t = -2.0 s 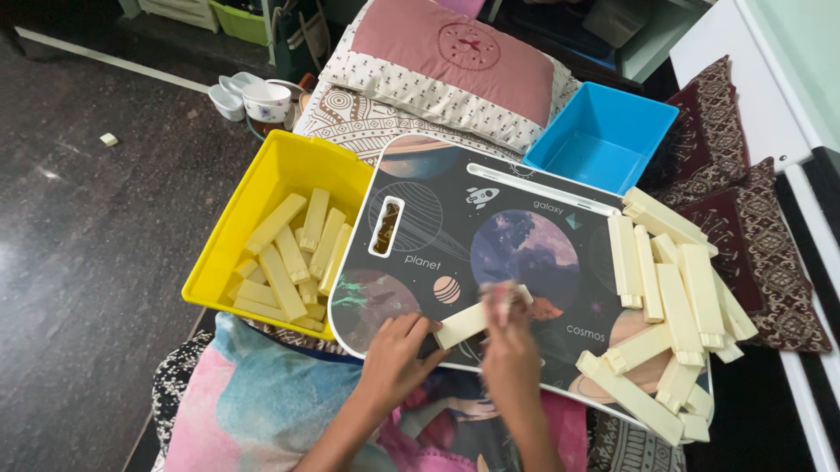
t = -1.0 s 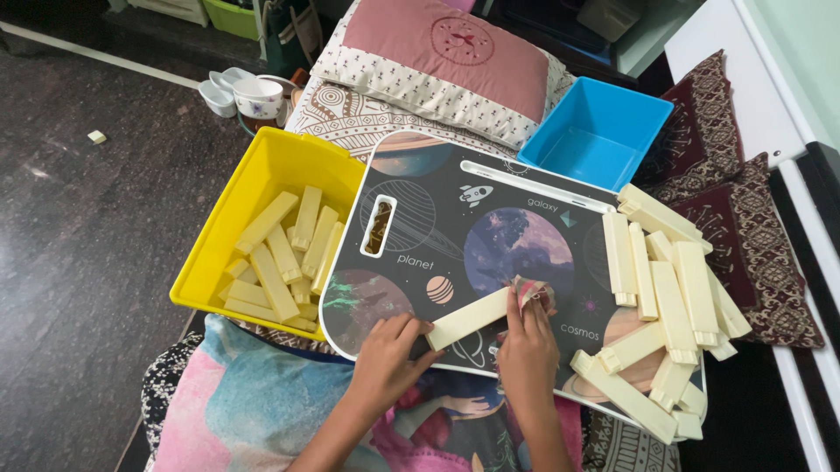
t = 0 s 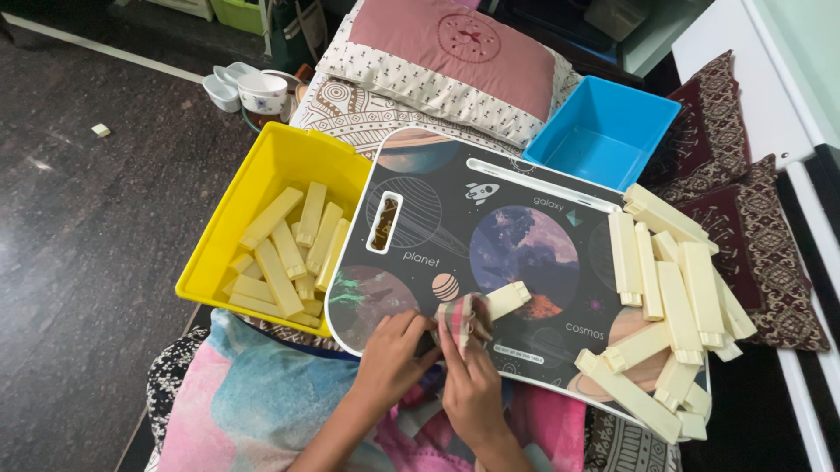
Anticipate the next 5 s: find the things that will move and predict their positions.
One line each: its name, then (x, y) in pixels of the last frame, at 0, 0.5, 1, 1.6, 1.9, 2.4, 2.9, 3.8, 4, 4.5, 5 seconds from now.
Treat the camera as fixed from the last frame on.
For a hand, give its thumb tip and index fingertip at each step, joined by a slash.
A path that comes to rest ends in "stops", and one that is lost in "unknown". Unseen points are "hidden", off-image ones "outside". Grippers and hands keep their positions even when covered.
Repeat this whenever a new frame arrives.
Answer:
cream rectangular plastic block: (491, 305) (480, 312) (479, 316) (479, 313) (474, 316) (470, 317) (474, 315) (476, 319) (472, 312) stops
pink checked cloth: (463, 319) (543, 297) (543, 306) (549, 319) (526, 287) (510, 298) (527, 294) (527, 297) (516, 301) stops
left hand: (438, 353)/(432, 328) (444, 350)/(433, 324) (443, 350)/(433, 324) (442, 349)/(430, 324) (441, 351)/(429, 326) (442, 351)/(430, 325) (441, 350)/(430, 324) (443, 352)/(432, 324) (430, 344)/(427, 319) (406, 341)/(398, 322) (404, 340)/(404, 324)
right hand: (455, 361)/(445, 322) (516, 335)/(524, 287) (512, 345)/(527, 292) (520, 347)/(531, 301) (507, 326)/(512, 276) (490, 343)/(493, 295) (501, 333)/(509, 288) (499, 334)/(509, 291) (490, 343)/(499, 296) stops

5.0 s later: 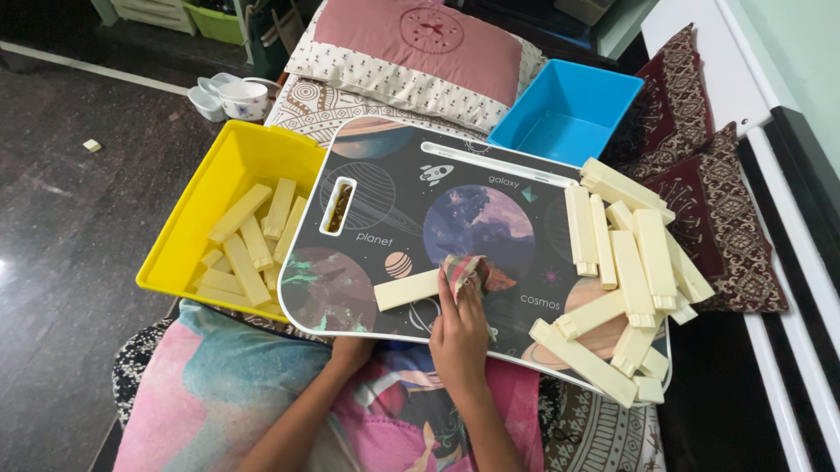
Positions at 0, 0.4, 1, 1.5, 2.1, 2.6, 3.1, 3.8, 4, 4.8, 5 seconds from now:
cream rectangular plastic block: (421, 286) (417, 292) (416, 280) (438, 259) (420, 286) (406, 291) (397, 294) (421, 289) (418, 291) (415, 292) (407, 294)
pink checked cloth: (462, 273) (457, 274) (457, 240) (408, 251) (477, 244) (450, 250) (443, 250) (481, 254) (478, 255) (477, 259) (469, 260)
left hand: (380, 326)/(381, 311) (384, 373)/(378, 368) (391, 318)/(381, 281) (384, 316)/(380, 277) (390, 321)/(383, 286) stops
right hand: (446, 315)/(445, 270) (445, 317)/(439, 275) (434, 258)/(437, 229) (388, 287)/(393, 253) (435, 268)/(455, 241) (403, 282)/(423, 253) (403, 281)/(415, 253) (439, 269)/(460, 245) (435, 271)/(458, 247) (426, 276)/(456, 251) (418, 279)/(446, 254)

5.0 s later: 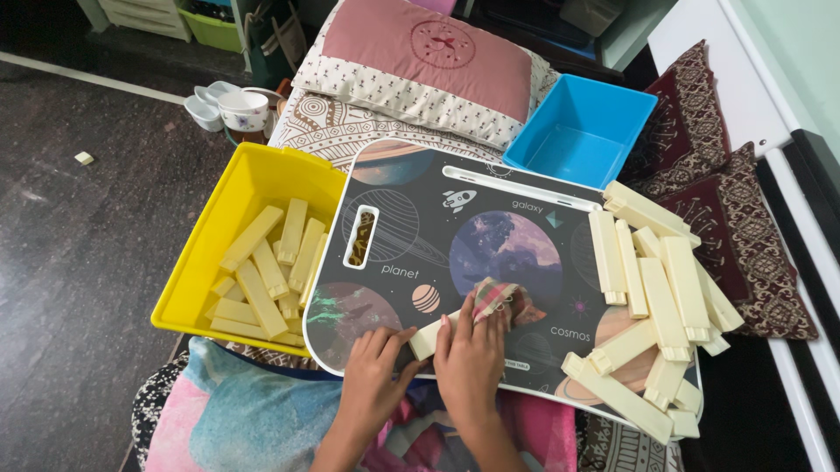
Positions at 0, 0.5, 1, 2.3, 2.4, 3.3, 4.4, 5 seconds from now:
cream rectangular plastic block: (434, 336) (452, 327) (443, 328) (463, 320) (464, 321) (453, 308) (449, 308) (453, 317)
pink checked cloth: (499, 299) (519, 301) (484, 314) (519, 304) (521, 306) (509, 282) (498, 277) (501, 289)
left hand: (419, 366)/(412, 328) (420, 364)/(411, 328) (421, 361)/(415, 325) (400, 356)/(386, 343) (398, 356)/(384, 346) (425, 353)/(409, 314) (425, 348)/(408, 316) (427, 356)/(413, 325)
right hand: (445, 319)/(474, 292) (465, 313)/(497, 287) (432, 339)/(462, 306) (469, 319)/(495, 289) (470, 321)/(496, 291) (470, 306)/(487, 272) (464, 305)/(472, 275) (463, 317)/(472, 288)

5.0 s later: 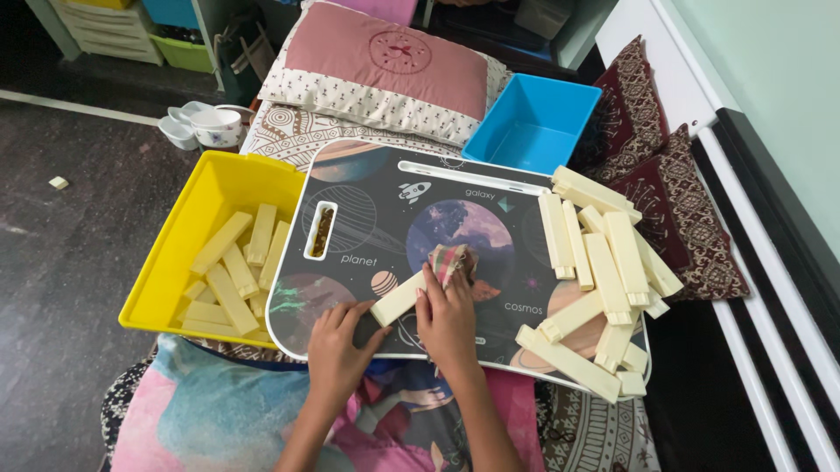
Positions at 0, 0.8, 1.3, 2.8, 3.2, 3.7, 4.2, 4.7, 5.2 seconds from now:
cream rectangular plastic block: (408, 292) (394, 298) (393, 300) (392, 299) (410, 293) (413, 300) (416, 294) (416, 289) (406, 295)
pink checked cloth: (451, 264) (424, 270) (424, 270) (425, 269) (461, 265) (466, 267) (415, 276) (373, 293) (417, 283)
left hand: (386, 331)/(370, 302) (385, 329)/(369, 300) (385, 328)/(370, 299) (386, 328)/(369, 299) (387, 335)/(370, 304) (385, 340)/(372, 309) (384, 338)/(370, 305) (360, 326)/(339, 297) (377, 325)/(353, 296)
right hand: (418, 292)/(425, 265) (400, 302)/(396, 279) (399, 303)/(394, 279) (400, 302)/(397, 278) (424, 286)/(444, 256) (426, 294)/(441, 262) (381, 317)/(385, 280) (364, 334)/(347, 297) (427, 310)/(415, 274)

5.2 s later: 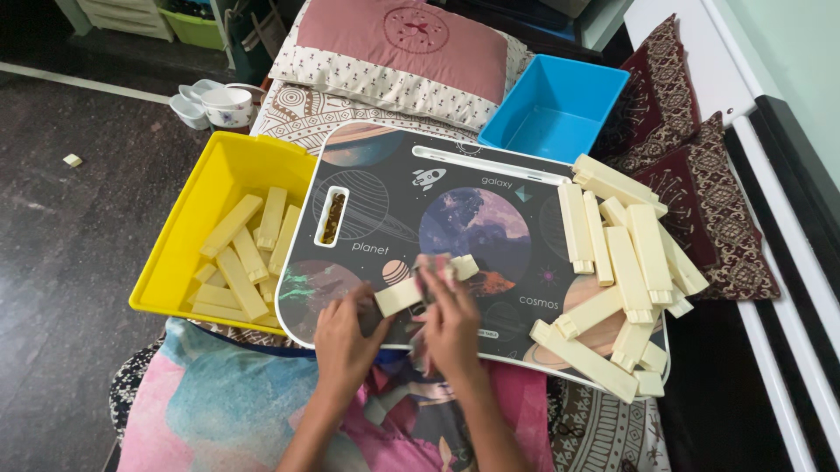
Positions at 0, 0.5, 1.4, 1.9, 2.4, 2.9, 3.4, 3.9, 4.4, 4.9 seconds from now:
cream rectangular plastic block: (420, 287) (434, 283) (420, 293) (438, 284) (421, 296) stops
pink checked cloth: (432, 275) (396, 282) (469, 268) (402, 304) (446, 277) (445, 272) (453, 265) stops
left hand: (389, 317)/(365, 287) (387, 323)/(371, 293) (389, 317)/(371, 302) (386, 326)/(375, 303) (397, 316)/(379, 320) (392, 316)/(377, 298) stops
right hand: (441, 303)/(430, 266) (398, 323)/(379, 291) (449, 298)/(442, 265) (393, 334)/(370, 309) (459, 302)/(453, 261) (455, 303)/(441, 260) (459, 296)/(464, 254) (450, 300)/(443, 258) stops

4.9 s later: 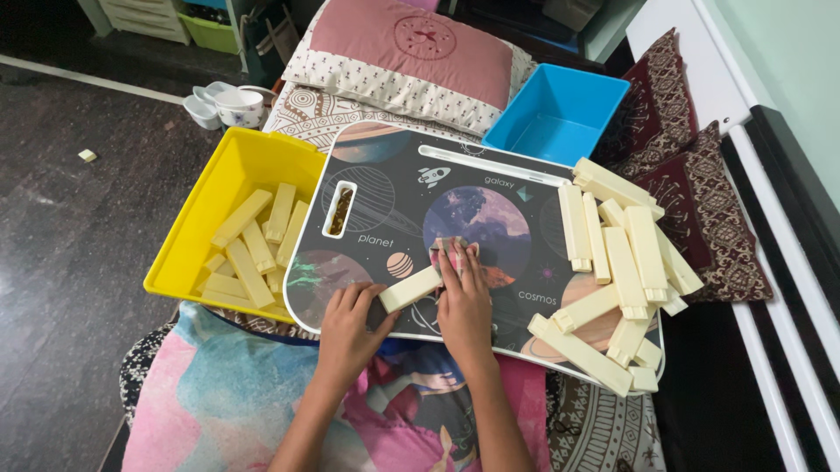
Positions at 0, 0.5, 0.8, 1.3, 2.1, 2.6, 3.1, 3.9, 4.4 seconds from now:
pink checked cloth: (454, 253) (455, 253) (454, 252) (455, 253) (459, 250) (457, 249) (457, 250) (471, 241) (458, 237)
left hand: (395, 314)/(382, 286) (396, 313)/(382, 285) (396, 312)/(382, 285) (395, 314)/(383, 285) (420, 357)/(414, 345) (393, 327)/(375, 313) (387, 328)/(371, 316) (395, 300)/(386, 271) (394, 311)/(383, 277)
right hand: (449, 290)/(442, 246) (450, 289)/(443, 245) (449, 288)/(441, 247) (450, 290)/(439, 250) (451, 286)/(446, 246) (449, 284)/(445, 243) (448, 286)/(444, 245) (460, 275)/(461, 233) (451, 283)/(442, 242)

